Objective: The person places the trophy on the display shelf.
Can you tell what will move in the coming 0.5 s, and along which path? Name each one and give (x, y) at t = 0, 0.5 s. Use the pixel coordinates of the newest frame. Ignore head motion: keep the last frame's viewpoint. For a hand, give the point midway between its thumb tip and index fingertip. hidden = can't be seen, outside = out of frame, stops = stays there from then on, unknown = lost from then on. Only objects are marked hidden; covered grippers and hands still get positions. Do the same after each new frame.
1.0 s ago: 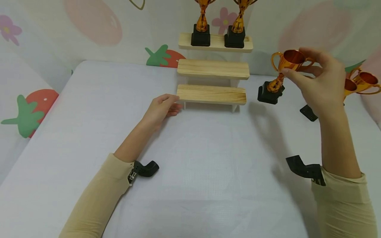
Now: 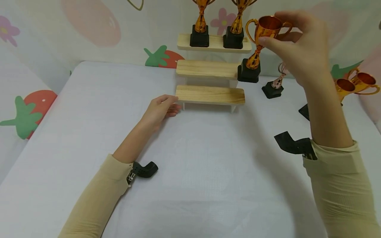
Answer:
gold trophy with black base: (259, 48) (242, 40)
right hand: (261, 33) (245, 23)

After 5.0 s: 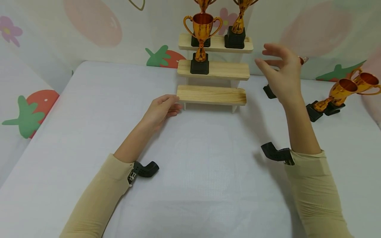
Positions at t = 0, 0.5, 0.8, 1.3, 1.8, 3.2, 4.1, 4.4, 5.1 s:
rose-pink trophy with black base: (270, 90) (270, 90) (270, 90) (270, 90) (270, 90) (284, 77) (284, 76) (285, 76) (287, 73)
right hand: (252, 58) (260, 59) (267, 58) (276, 56) (285, 55) (284, 63) (281, 66) (279, 66) (282, 63)

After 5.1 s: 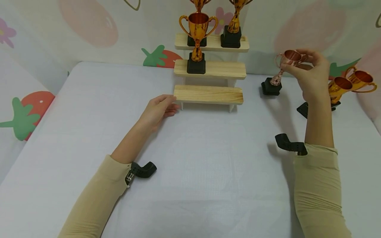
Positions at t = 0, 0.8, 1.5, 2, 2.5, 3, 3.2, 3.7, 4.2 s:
rose-pink trophy with black base: (281, 72) (279, 67) (276, 63) (274, 61) (268, 55) (254, 48) (249, 46) (240, 43) (236, 44)
right hand: (278, 62) (278, 57) (276, 51) (274, 50) (270, 42) (256, 35) (251, 33) (241, 30) (236, 31)

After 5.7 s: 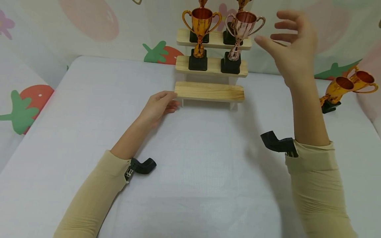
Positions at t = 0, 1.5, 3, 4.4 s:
right hand: (260, 33) (312, 63) (345, 70) (329, 82)

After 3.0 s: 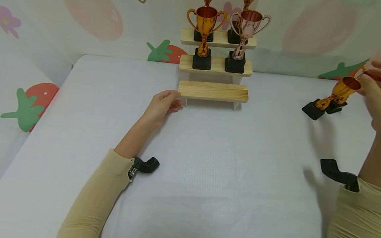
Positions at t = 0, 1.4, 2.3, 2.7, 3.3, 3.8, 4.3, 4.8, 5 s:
gold trophy with black base: (332, 97) (330, 96) (330, 95) (328, 97) (321, 100) (314, 99) (302, 97) (291, 97) (287, 97)
right hand: (352, 70) (335, 82) (327, 81) (327, 85) (317, 86) (310, 85) (297, 86) (288, 86) (284, 86)

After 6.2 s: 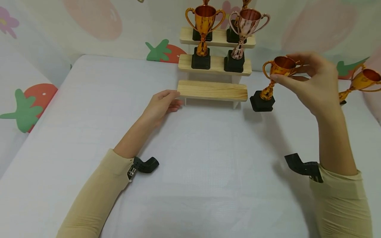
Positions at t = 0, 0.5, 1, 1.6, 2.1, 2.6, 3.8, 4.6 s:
gold trophy with black base: (272, 84) (261, 78) (248, 73) (231, 71) (218, 71) (209, 70) (203, 70) (203, 70)
right hand: (271, 71) (260, 64) (247, 60) (230, 58) (217, 59) (207, 58) (202, 58) (223, 60)

